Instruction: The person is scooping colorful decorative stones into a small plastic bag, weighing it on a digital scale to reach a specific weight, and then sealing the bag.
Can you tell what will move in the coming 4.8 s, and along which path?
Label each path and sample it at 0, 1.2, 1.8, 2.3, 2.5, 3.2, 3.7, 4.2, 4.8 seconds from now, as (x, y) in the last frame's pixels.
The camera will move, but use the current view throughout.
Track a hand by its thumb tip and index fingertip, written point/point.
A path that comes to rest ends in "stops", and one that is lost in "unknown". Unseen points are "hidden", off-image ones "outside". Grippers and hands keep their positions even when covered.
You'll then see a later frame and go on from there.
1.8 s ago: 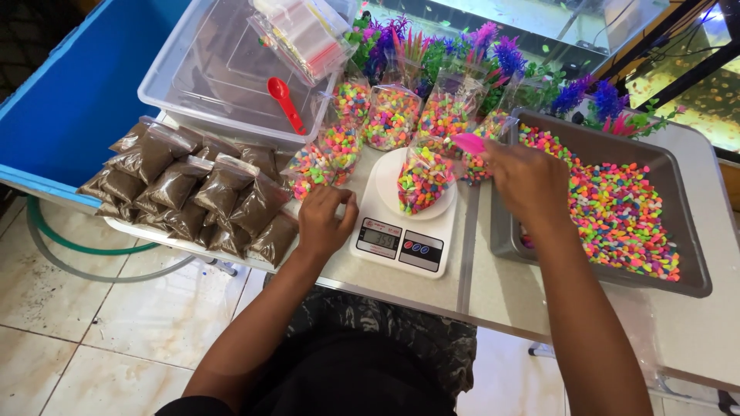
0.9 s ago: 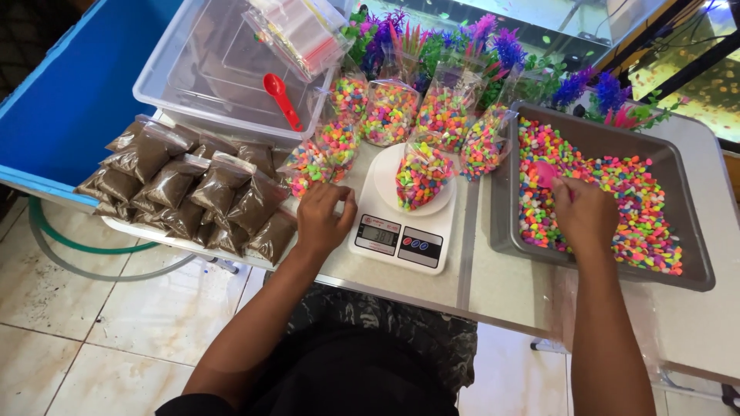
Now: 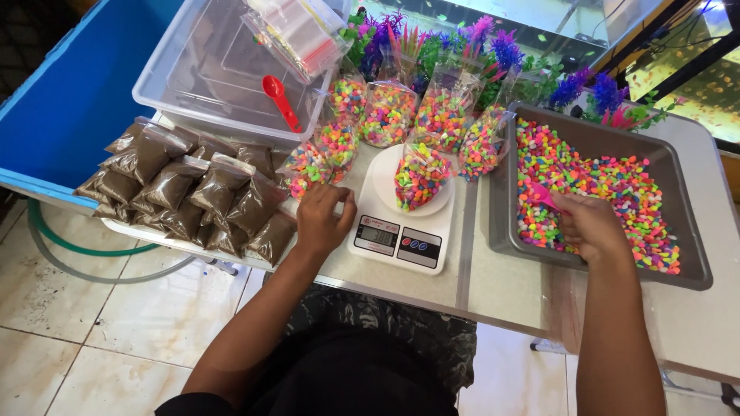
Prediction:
pink plastic scoop: (546, 196) (460, 143) (461, 145) (541, 144) (563, 177) (555, 189) (561, 186) (563, 195) (563, 195)
small bag of colorful stones: (421, 174) (421, 174) (421, 174) (421, 174) (421, 174) (437, 162) (433, 163) (432, 227) (415, 272)
left hand: (350, 194)/(349, 196) (351, 192)/(350, 195) (351, 192)/(349, 195) (349, 192)/(349, 194) (350, 194)/(350, 195) (447, 181)/(442, 153) (428, 181)/(433, 159) (427, 241)/(432, 216) (409, 280)/(419, 252)
right hand: (552, 195)/(549, 199) (473, 146)/(466, 144) (474, 155)/(469, 142) (555, 153)/(556, 143) (576, 182)/(577, 179) (563, 188)/(573, 191) (578, 182)/(582, 174) (399, 273)/(447, 197) (384, 282)/(415, 255)

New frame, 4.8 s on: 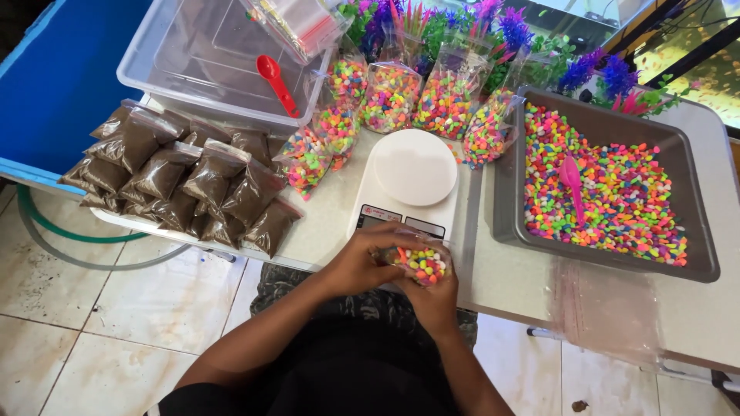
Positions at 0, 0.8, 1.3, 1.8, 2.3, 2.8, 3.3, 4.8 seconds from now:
small bag of colorful stones: (419, 263) (399, 269) (399, 271) (398, 270) (399, 271) (400, 273) (400, 274) (408, 254)
left hand: (412, 271)/(424, 243) (395, 250)/(416, 232) (378, 253)/(387, 231) (382, 249)/(397, 224) (390, 305)/(397, 208) (395, 316)/(386, 213) (395, 291)/(396, 248) (403, 282)/(405, 238)
right hand: (386, 273)/(418, 245) (427, 259)/(427, 253) (435, 264)/(431, 260) (440, 269)/(442, 237) (436, 264)/(442, 266) (433, 264)/(433, 259) (454, 279)/(467, 233) (420, 287)/(442, 237)

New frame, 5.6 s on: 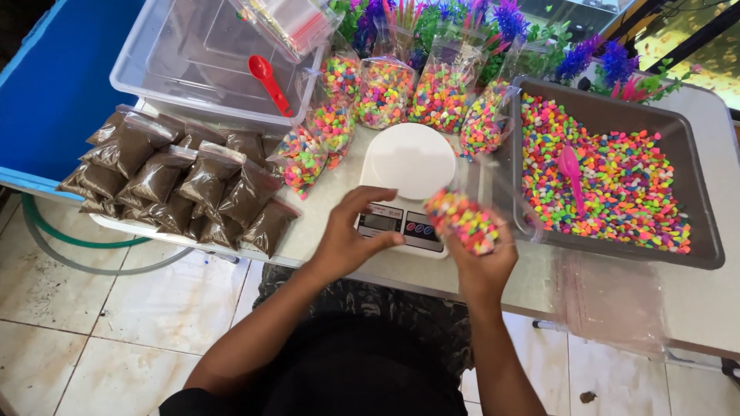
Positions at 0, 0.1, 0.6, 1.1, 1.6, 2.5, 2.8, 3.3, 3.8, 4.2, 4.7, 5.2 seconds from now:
small bag of colorful stones: (465, 221) (480, 206) (480, 181) (477, 181) (477, 172) stops
left hand: (407, 242)/(395, 193) (398, 234)/(385, 191) (390, 229)/(377, 190) (382, 226)/(366, 193) (380, 223)/(363, 191) (362, 203)/(357, 184) stops
right hand: (440, 231)/(476, 210) (455, 214)/(495, 198) (457, 179)/(490, 170) (447, 197)/(496, 185) (455, 188)/(499, 173) (434, 233)/(449, 214) (435, 236)/(449, 217) (441, 236)/(450, 220) (450, 248)/(455, 236) (560, 290)/(610, 286) (612, 295)/(607, 283) (576, 281)/(580, 284)

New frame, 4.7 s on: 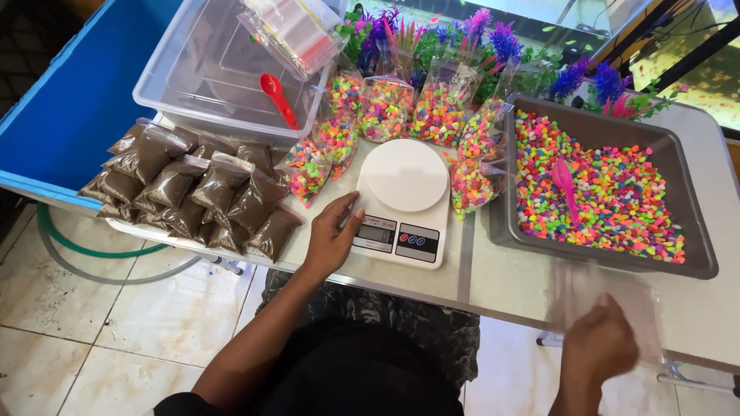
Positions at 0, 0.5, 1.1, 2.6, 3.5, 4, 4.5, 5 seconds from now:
empty clear zip bag: (601, 303) (597, 302) (609, 306) (388, 236) (389, 223) (390, 229) (393, 228) (400, 214)
left hand: (361, 211)/(358, 193) (360, 211)/(359, 194) (358, 211)/(358, 196) (368, 231)/(365, 245) (394, 279)/(381, 259) (395, 276)/(380, 260) (391, 261)/(381, 257) (385, 254)/(383, 252)
right hand: (610, 308)/(605, 296) (574, 294)/(578, 297) (661, 320)/(649, 307) (396, 249)/(395, 243) (387, 262)/(386, 265) (380, 268)/(390, 275) (394, 265)/(397, 271) (391, 262)/(395, 267)

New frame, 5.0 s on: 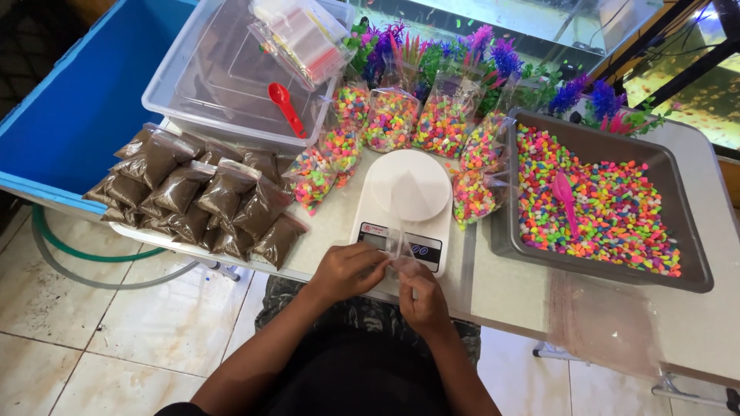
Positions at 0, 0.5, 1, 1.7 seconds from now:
empty clear zip bag: (405, 222) (400, 224) (412, 223) (427, 234)
left hand: (390, 261)/(387, 259) (372, 254)/(368, 258) (387, 241)/(384, 244) (413, 268)/(408, 269)
right hand: (396, 269)/(400, 274) (424, 268)/(421, 248) (430, 263)/(434, 244) (429, 270)/(436, 244)

